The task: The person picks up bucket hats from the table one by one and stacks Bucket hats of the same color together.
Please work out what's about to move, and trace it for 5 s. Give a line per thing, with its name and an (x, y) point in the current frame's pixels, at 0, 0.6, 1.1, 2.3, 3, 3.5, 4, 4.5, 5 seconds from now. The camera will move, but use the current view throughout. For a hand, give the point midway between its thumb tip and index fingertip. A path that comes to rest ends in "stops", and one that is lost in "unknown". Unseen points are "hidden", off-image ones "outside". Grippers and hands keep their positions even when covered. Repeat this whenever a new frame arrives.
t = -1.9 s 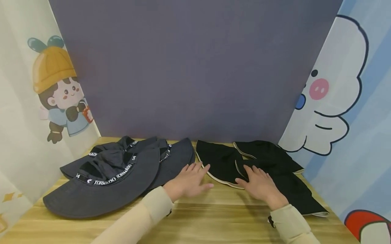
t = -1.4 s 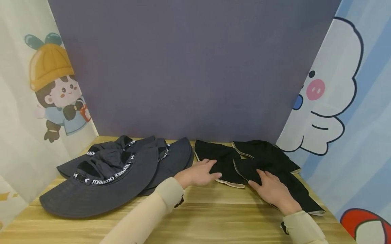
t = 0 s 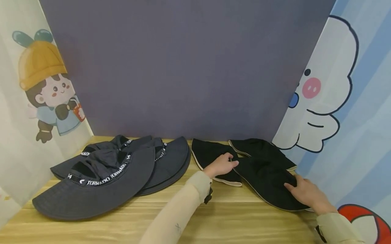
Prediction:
black bucket hat with beige trim: (271, 181) (271, 181) (270, 183) (259, 186) (248, 184) (235, 184) (219, 187) (208, 193) (200, 204)
left hand: (238, 161) (240, 161) (236, 156) (235, 169) (223, 173) (209, 174) (193, 176) (181, 183) (170, 192)
right hand: (292, 181) (293, 181) (291, 178) (280, 172) (270, 167) (257, 167) (242, 169) (229, 174) (223, 186)

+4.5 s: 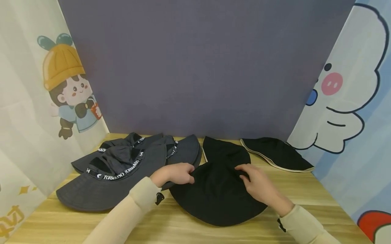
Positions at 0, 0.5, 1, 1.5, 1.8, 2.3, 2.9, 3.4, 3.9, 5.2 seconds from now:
black bucket hat with beige trim: (218, 192) (210, 203) stops
left hand: (191, 181) (181, 190) (187, 187) (207, 211) (205, 212) (205, 214) stops
right hand: (240, 174) (233, 186) (233, 193) (224, 212) (226, 214) (227, 214) (230, 209) (237, 182) (246, 177) (247, 170)

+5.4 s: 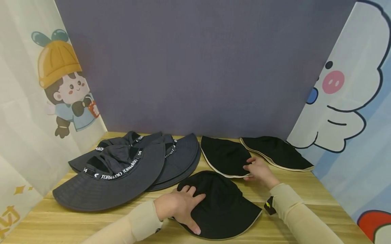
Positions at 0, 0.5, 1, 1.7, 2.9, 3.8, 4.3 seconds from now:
black bucket hat with beige trim: (227, 157) (231, 158) (234, 159) (236, 162) (238, 164) (239, 156) (233, 151)
left hand: (205, 215) (204, 204) (211, 182) (205, 162) (208, 155) (211, 141) (203, 139)
right hand: (248, 166) (255, 162) (259, 161) (263, 162) (265, 163) (266, 155) (267, 151)

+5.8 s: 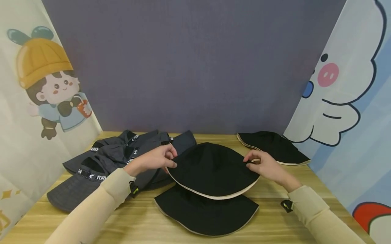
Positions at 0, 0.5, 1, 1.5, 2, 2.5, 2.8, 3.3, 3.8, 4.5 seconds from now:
black bucket hat with beige trim: (211, 170) (208, 179) (206, 191) (207, 196) (205, 197) (208, 197) (213, 193) stops
left hand: (176, 163) (168, 173) (163, 187) (165, 196) (165, 198) (201, 204) (205, 209) (211, 208) stops
right hand: (248, 165) (246, 173) (246, 186) (246, 195) (244, 197) (222, 199) (221, 208) (227, 205) (233, 184) (251, 155)

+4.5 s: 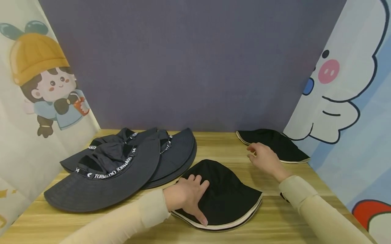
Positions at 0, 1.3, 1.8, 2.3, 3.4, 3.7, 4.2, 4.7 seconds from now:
black bucket hat with beige trim: (272, 144) (271, 143) (272, 143) (270, 145) (254, 152) (251, 153) (248, 154) (247, 157)
right hand: (251, 154) (269, 153) (269, 156) (268, 158) (256, 168) (253, 171) (250, 172) (266, 163)

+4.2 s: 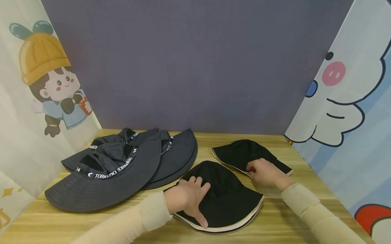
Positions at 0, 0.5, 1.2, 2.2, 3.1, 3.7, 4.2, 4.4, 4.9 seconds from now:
left hand: (209, 209) (209, 209) (209, 209) (219, 165) (222, 153) (221, 158) (227, 154) (224, 150) (220, 142)
right hand: (251, 174) (268, 165) (280, 166) (279, 167) (279, 166) (277, 165) (277, 165) (275, 164) (274, 160)

